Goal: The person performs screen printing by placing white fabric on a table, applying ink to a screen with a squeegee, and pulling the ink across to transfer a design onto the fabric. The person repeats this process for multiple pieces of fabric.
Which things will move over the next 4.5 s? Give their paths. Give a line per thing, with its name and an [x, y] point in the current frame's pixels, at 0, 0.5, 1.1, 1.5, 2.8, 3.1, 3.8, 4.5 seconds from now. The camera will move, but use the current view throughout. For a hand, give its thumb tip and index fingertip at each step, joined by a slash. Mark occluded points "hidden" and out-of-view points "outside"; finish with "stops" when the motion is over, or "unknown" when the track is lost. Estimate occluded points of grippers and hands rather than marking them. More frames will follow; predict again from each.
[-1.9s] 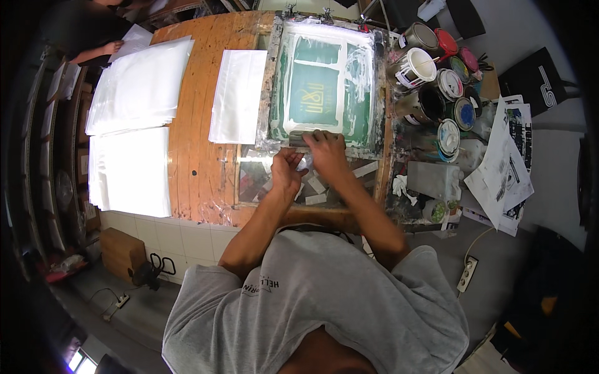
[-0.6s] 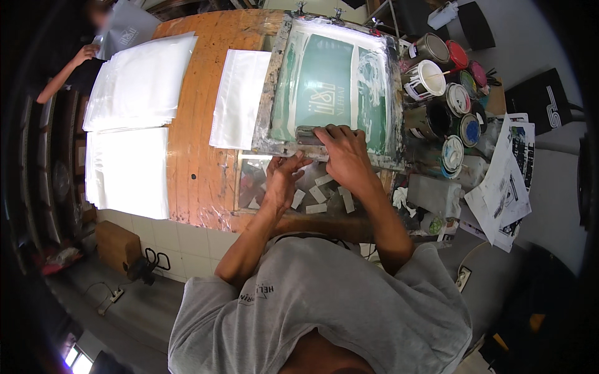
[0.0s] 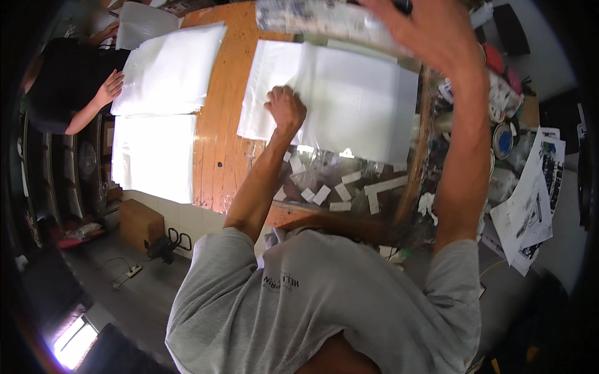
ink-stained screen printing frame with green mesh: [351, 21] [367, 23] [383, 26] hidden [364, 87] [364, 87] [376, 51] [411, 27]
small dark squeegee: [401, 5] hidden hidden hidden [348, 120] [358, 65] [386, 46] hidden
translucent white plastic sheet: [344, 103] [208, 84] hidden hidden hidden hidden hidden hidden
translucent white plastic sheet: hidden [332, 101] [342, 103] [360, 107] hidden hidden [353, 117] [353, 117]
left hand: [300, 92]/[292, 91] [378, 135]/[367, 122] [383, 150]/[385, 135] [372, 159]/[371, 137] [319, 154]/[321, 156] [323, 156]/[324, 156] [304, 77]/[313, 73] [340, 111]/[332, 102]
right hand: [365, 4]/[402, 30] outside outside outside [348, 129]/[342, 115] [364, 78]/[354, 65] [352, 47]/[393, 47] outside

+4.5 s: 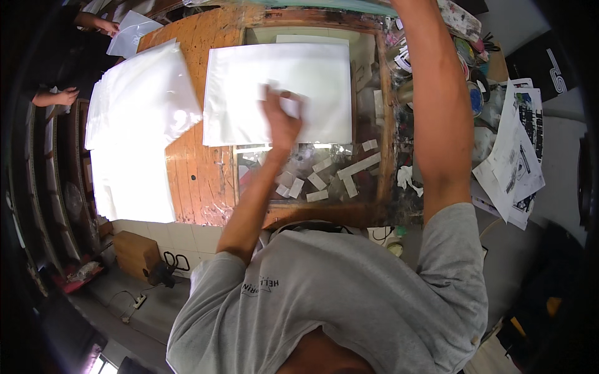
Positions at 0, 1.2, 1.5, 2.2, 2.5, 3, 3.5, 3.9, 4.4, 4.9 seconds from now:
ink-stained screen printing frame with green mesh: [346, 5] hidden hidden [319, 72] [319, 75] [319, 75] [319, 68] [308, 17] [334, 4] [329, 5]
small dark squeegee: hidden hidden hidden [310, 118] [309, 126] [310, 47] [310, 115] [307, 0] hidden hidden
translucent white plastic sheet: [279, 93] [313, 95] [313, 96] hidden hidden hidden hidden [289, 96] [191, 88] [133, 157]
translucent white plastic sheet: hidden hidden hidden hidden hidden hidden hidden hidden [293, 87] [286, 98]
left hand: [298, 103]/[288, 96] [348, 139]/[341, 115] [346, 139]/[341, 118] [289, 140]/[294, 137] [291, 149]/[292, 149] [293, 154]/[293, 154] [285, 146]/[286, 142] [242, 89]/[238, 92] [210, 85]/[197, 85] [337, 123]/[330, 121]
right hand: outside outside outside [316, 128]/[308, 113] [311, 136]/[303, 123] [317, 52]/[304, 44] [324, 131]/[311, 113] [279, 5]/[326, 8] outside outside

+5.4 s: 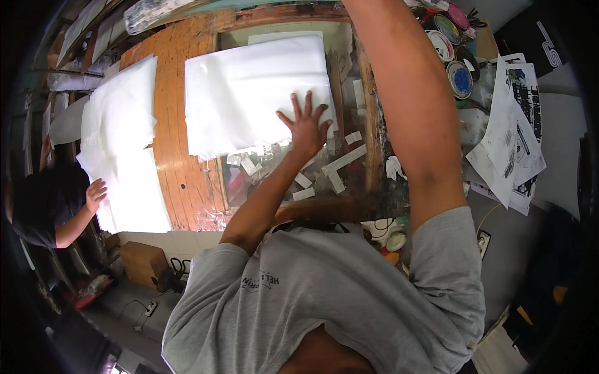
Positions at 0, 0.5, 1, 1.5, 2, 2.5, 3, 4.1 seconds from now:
ink-stained screen printing frame with green mesh: hidden hidden hidden hidden [292, 7] [293, 70] [293, 70] outside
small dark squeegee: hidden hidden hidden hidden hidden [288, 131] [282, 51] hidden
translucent white plastic sheet: [264, 95] [286, 90] [284, 95] [279, 96] [285, 95] hidden hidden [255, 92]
left hand: [328, 120]/[325, 107] [330, 132]/[324, 109] [328, 134]/[322, 112] [331, 136]/[323, 113] [314, 134]/[303, 115] [268, 146]/[273, 145] [273, 153]/[276, 152] [190, 104]/[185, 102]
right hand: outside outside outside outside [202, 11]/[257, 3] [290, 138]/[281, 127] [294, 60]/[280, 53] outside

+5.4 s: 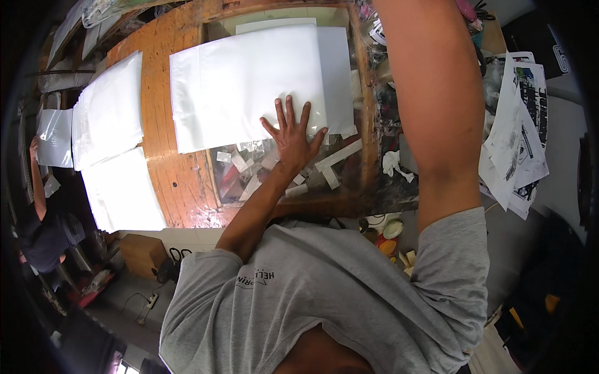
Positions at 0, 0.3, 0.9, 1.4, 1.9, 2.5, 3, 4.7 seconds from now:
ink-stained screen printing frame with green mesh: hidden hidden [286, 54] [286, 60] [286, 60] [267, 48] outside hidden
small dark squeegee: hidden hidden [274, 106] [278, 109] [274, 28] [253, 87] hidden hidden
translucent white plastic sheet: [278, 84] [278, 84] hidden hidden hidden hidden [260, 85] hidden
left hand: [322, 128]/[308, 103] [322, 128]/[309, 105] [250, 144]/[255, 134] [266, 147]/[267, 147] [267, 149]/[267, 149] [235, 133]/[239, 120] [192, 97]/[183, 100] [320, 128]/[313, 106]

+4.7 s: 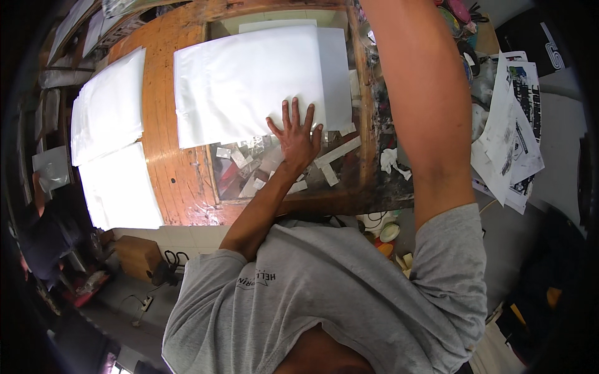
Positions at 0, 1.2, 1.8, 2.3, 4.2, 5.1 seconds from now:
ink-stained screen printing frame with green mesh: hidden [283, 63] [273, 60] [232, 15] hidden [280, 64]
small dark squeegee: hidden [278, 107] [280, 101] outside hidden [281, 110]
translucent white plastic sheet: [278, 82] hidden hidden [264, 93] hidden hidden
left hand: [319, 127]/[313, 105] [259, 141]/[264, 141] [259, 142]/[264, 140] [204, 77]/[208, 79] [319, 130]/[306, 105] [262, 137]/[265, 135]
right hand: outside [281, 117]/[272, 105] [292, 114]/[279, 100] [209, 15]/outside unknown

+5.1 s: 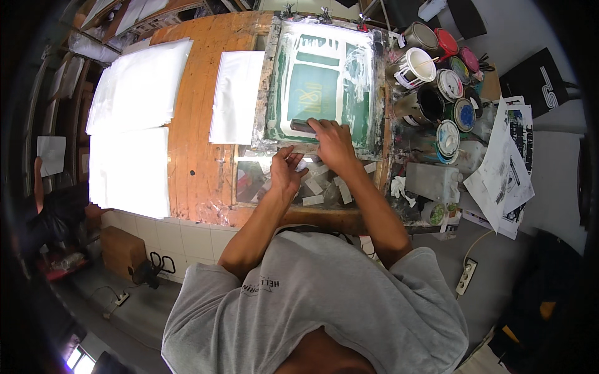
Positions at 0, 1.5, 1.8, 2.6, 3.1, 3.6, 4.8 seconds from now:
ink-stained screen printing frame with green mesh: [322, 86] [327, 54] [318, 21] [346, 24] hidden hidden [323, 85]
small dark squeegee: [314, 126] [324, 69] [331, 3] hidden hidden hidden [313, 70]
translucent white plastic sheet: hidden [314, 128] [303, 101] [148, 88] hidden hidden hidden
translucent white plastic sheet: hidden hidden hidden [285, 99] [306, 101] [312, 104] hidden
left hand: [290, 148]/[292, 148] [283, 103]/[294, 98] [256, 101]/[248, 101] [331, 131]/[325, 131] [356, 144]/[355, 127] [341, 153]/[335, 131] [291, 156]/[292, 157]
right hand: [318, 140]/[309, 127] [310, 75]/[334, 68] outside/[347, 13] outside outside unknown

